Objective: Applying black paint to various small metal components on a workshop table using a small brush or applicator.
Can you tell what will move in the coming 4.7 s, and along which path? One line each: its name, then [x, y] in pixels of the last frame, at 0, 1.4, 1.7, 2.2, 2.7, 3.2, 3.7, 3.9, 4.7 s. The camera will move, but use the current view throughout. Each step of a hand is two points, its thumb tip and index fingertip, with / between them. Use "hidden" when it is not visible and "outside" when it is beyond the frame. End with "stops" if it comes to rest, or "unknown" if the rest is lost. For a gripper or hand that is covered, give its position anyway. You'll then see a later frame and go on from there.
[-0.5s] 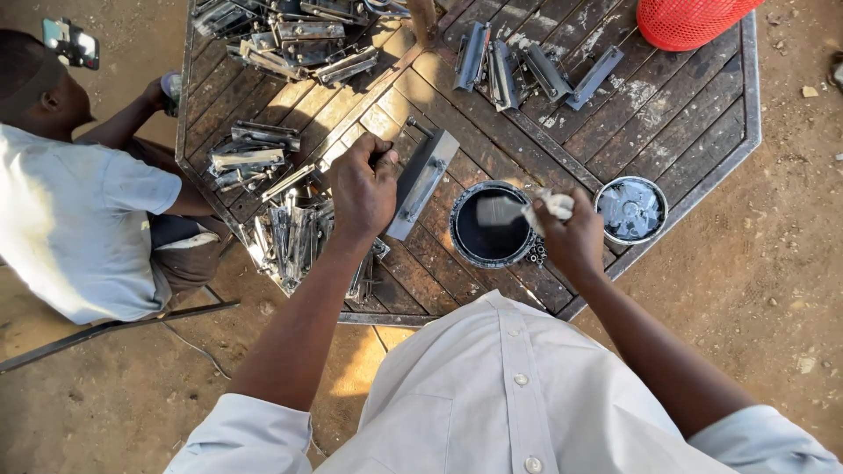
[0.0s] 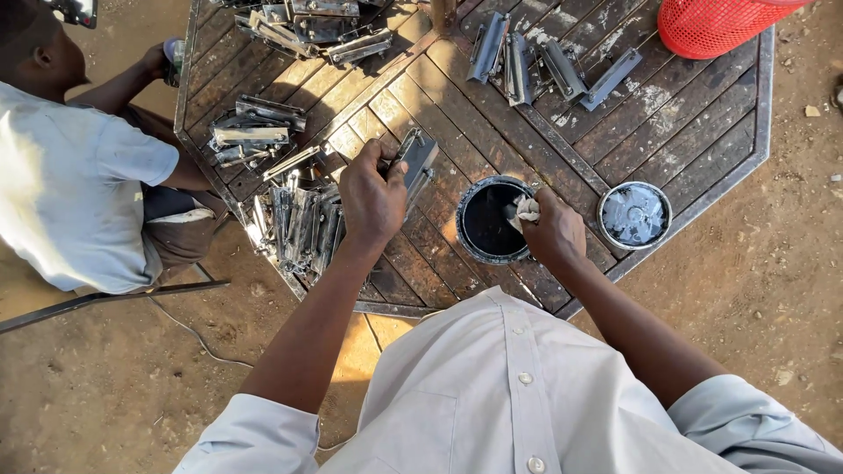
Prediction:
grey metal bracket with bolts: [416, 166] [440, 155] [454, 148] [459, 138] [457, 134] [448, 132] [429, 124] [427, 120] [402, 137]
paintbrush with white rag around handle: [522, 212] [554, 175] [551, 129] [555, 159] [547, 169] [537, 183] [520, 198] [509, 203] [468, 223]
left hand: [403, 163]/[395, 160] [392, 130]/[396, 137] [409, 122]/[410, 130] [412, 113]/[411, 123] [409, 114]/[406, 124] [399, 114]/[395, 124] [379, 116]/[381, 127] [378, 114]/[380, 125] [360, 145]/[366, 152]
right hand: [524, 220]/[534, 206] [596, 184]/[597, 185] [599, 146]/[596, 141] [606, 181]/[599, 174] [594, 189]/[592, 188] [581, 203]/[590, 203] [569, 218]/[575, 213] [549, 219]/[556, 222] [503, 276]/[515, 271]

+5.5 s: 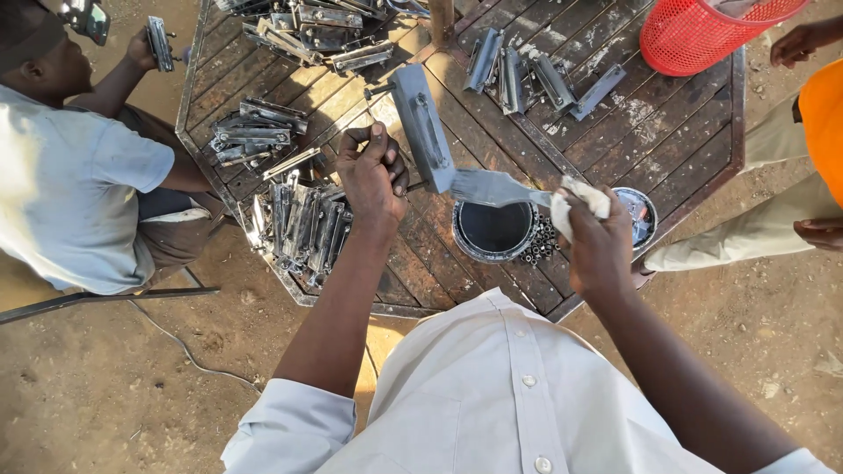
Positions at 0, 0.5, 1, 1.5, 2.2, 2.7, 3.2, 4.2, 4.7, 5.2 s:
grey metal bracket with bolts: [421, 128] [453, 169] [463, 200] [461, 213] [476, 218] [495, 214] [502, 190] [476, 111] [463, 105] [470, 117]
paintbrush with white rag around handle: [520, 194] [538, 159] [585, 119] [550, 155] [558, 165] [588, 154] [580, 168] [605, 150] [578, 179] [534, 194]
left hand: [374, 125]/[374, 138] [408, 144]/[399, 156] [428, 172]/[422, 175] [433, 172]/[429, 178] [446, 179]/[442, 185] [460, 183]/[454, 185] [465, 162]/[460, 167] [454, 98]/[453, 101] [448, 114]/[426, 123] [457, 125]/[432, 130]
right hand: [564, 197]/[578, 197] [599, 151]/[599, 149] [645, 113]/[660, 126] [599, 145]/[614, 140] [627, 163]/[619, 164] [654, 158]/[643, 159] [617, 200]/[638, 202] [634, 170]/[647, 162] [622, 186]/[628, 193] [572, 216]/[571, 210]

